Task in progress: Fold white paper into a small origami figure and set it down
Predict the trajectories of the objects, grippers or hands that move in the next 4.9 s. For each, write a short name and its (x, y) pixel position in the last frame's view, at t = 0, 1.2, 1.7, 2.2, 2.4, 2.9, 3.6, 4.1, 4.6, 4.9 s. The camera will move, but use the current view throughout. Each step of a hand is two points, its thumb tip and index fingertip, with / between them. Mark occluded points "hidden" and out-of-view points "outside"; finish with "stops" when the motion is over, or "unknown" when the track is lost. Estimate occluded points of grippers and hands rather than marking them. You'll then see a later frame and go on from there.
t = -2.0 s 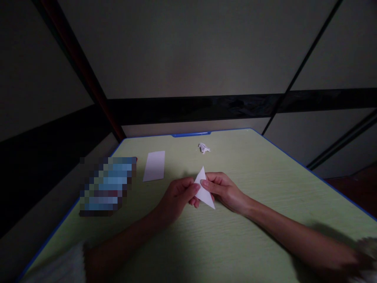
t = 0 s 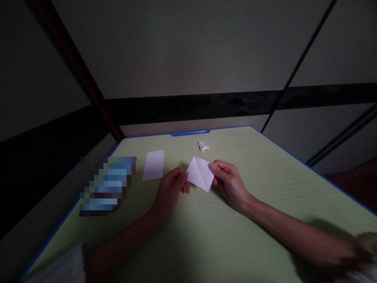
creased white paper: (200, 174) (196, 171) (197, 172) (196, 174) (196, 174) (198, 175) (201, 178) (189, 169) (193, 171) (210, 200)
left hand: (188, 173)/(185, 186) (184, 169)/(183, 180) (186, 172)/(186, 179) (189, 173)/(180, 168) (189, 173)/(179, 168) (190, 177)/(183, 178) (202, 186)/(201, 180) (172, 165)/(172, 176) (174, 165)/(177, 175) (194, 179)/(193, 191)
right hand: (209, 165)/(215, 179) (206, 168)/(208, 174) (206, 169)/(210, 175) (205, 171)/(209, 177) (205, 170)/(209, 177) (205, 171)/(210, 177) (206, 180)/(213, 184) (209, 165)/(215, 173) (215, 162)/(219, 169) (216, 160)/(216, 165)

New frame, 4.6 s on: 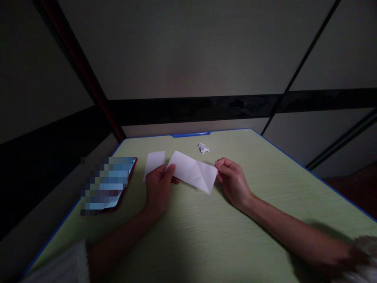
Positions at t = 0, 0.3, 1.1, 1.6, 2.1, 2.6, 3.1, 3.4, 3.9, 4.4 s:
creased white paper: (193, 172) (209, 201) (204, 173) (202, 168) (199, 177) (198, 184) (198, 191) (199, 189) (196, 192) (196, 191)
left hand: (174, 166)/(177, 176) (194, 180)/(192, 192) (200, 188)/(196, 186) (203, 192)/(197, 182) (200, 185)/(196, 177) (194, 178)/(189, 187) (196, 181)/(194, 181) (196, 182)/(195, 177) (194, 180)/(192, 177) (193, 181)/(193, 173)
right hand: (215, 164)/(219, 170) (216, 161)/(215, 167) (209, 164)/(209, 171) (207, 167)/(208, 174) (202, 175)/(204, 177) (204, 175)/(205, 173) (200, 181)/(202, 181) (201, 177)/(203, 179) (202, 176)/(206, 182) (210, 171)/(204, 167)

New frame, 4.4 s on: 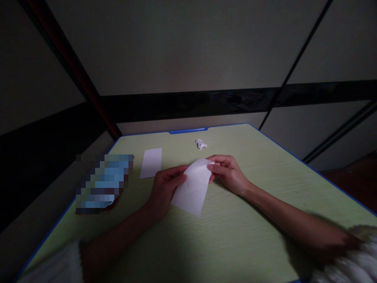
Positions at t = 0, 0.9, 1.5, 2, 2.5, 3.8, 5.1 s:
creased white paper: (193, 186) (190, 188) (195, 191) (196, 191) (195, 188) (199, 189) (196, 193)
left hand: (191, 177)/(190, 168) (187, 172)/(190, 178) (195, 179)/(195, 184) (194, 178)/(196, 186) (191, 174)/(188, 189) (196, 183)/(195, 173) (195, 178)/(196, 185)
right hand: (207, 166)/(201, 163) (208, 169)/(203, 175) (196, 178)/(197, 175) (196, 177)/(199, 178) (203, 165)/(205, 171) (206, 161)/(207, 167) (202, 174)/(202, 170)

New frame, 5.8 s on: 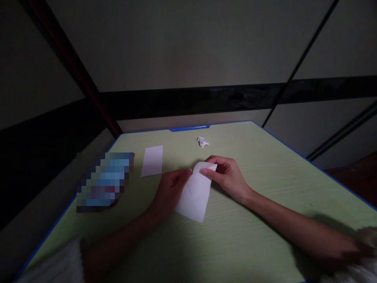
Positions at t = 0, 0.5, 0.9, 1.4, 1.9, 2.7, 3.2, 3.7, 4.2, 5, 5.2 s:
left hand: (193, 172)/(192, 187) (195, 175)/(194, 169) (191, 177)/(196, 173) (193, 176)/(189, 174) (198, 177)/(195, 180) (200, 181)/(201, 174) (192, 176)/(194, 170) (190, 176)/(193, 176) (192, 176)/(194, 177) (197, 178)/(194, 182) (197, 178)/(193, 183)
right hand: (201, 172)/(204, 171) (205, 163)/(207, 171) (205, 166)/(204, 166) (203, 174)/(203, 168) (197, 178)/(199, 173) (198, 176)/(202, 170) (202, 175)/(198, 170) (210, 171)/(201, 165) (198, 174)/(203, 178) (205, 168)/(207, 174) (204, 172)/(202, 174)

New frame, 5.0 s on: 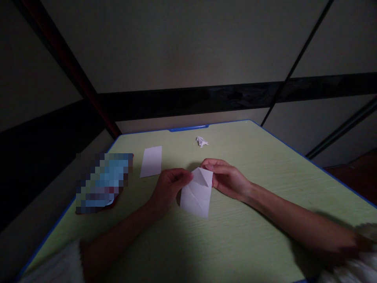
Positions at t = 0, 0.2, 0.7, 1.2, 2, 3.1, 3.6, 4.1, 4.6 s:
creased white paper: (197, 193) (196, 193) (196, 197) (192, 193) (194, 201) (196, 194) (203, 186) (204, 198) (204, 198)
left hand: (197, 177)/(193, 182) (197, 178)/(193, 183) (197, 178)/(195, 183) (192, 174)/(192, 178) (197, 179)/(193, 186) (195, 177)/(192, 184) (198, 175)/(194, 183) (200, 186)/(197, 192) (198, 179)/(192, 193)
right hand: (204, 167)/(206, 173) (203, 171)/(201, 174) (199, 178)/(198, 175) (198, 172)/(210, 188) (201, 175)/(210, 189) (196, 173)/(201, 179) (197, 171)/(197, 174) (194, 178)/(200, 184) (195, 175)/(202, 183)

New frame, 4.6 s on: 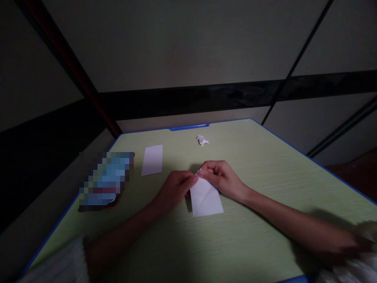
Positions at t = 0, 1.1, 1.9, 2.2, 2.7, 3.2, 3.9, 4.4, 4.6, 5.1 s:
creased white paper: (205, 196) (196, 189) (194, 170) (200, 166) (199, 163) (198, 173) (202, 174) stops
left hand: (199, 177)/(193, 191) (196, 173)/(192, 180) (184, 166)/(182, 172) (196, 178)/(190, 188) (194, 172)/(192, 183) (192, 172)/(193, 164) (196, 175)/(197, 171) (197, 175)/(194, 178) (197, 177)/(194, 182) (198, 177)/(197, 187)
right hand: (196, 173)/(203, 181) (194, 181)/(199, 181) (198, 176)/(201, 161) (207, 160)/(211, 148) (196, 174)/(199, 178) (198, 168)/(199, 179) (199, 168)/(196, 173) (199, 170)/(198, 172) (200, 167)/(202, 171) (200, 168)/(202, 172)

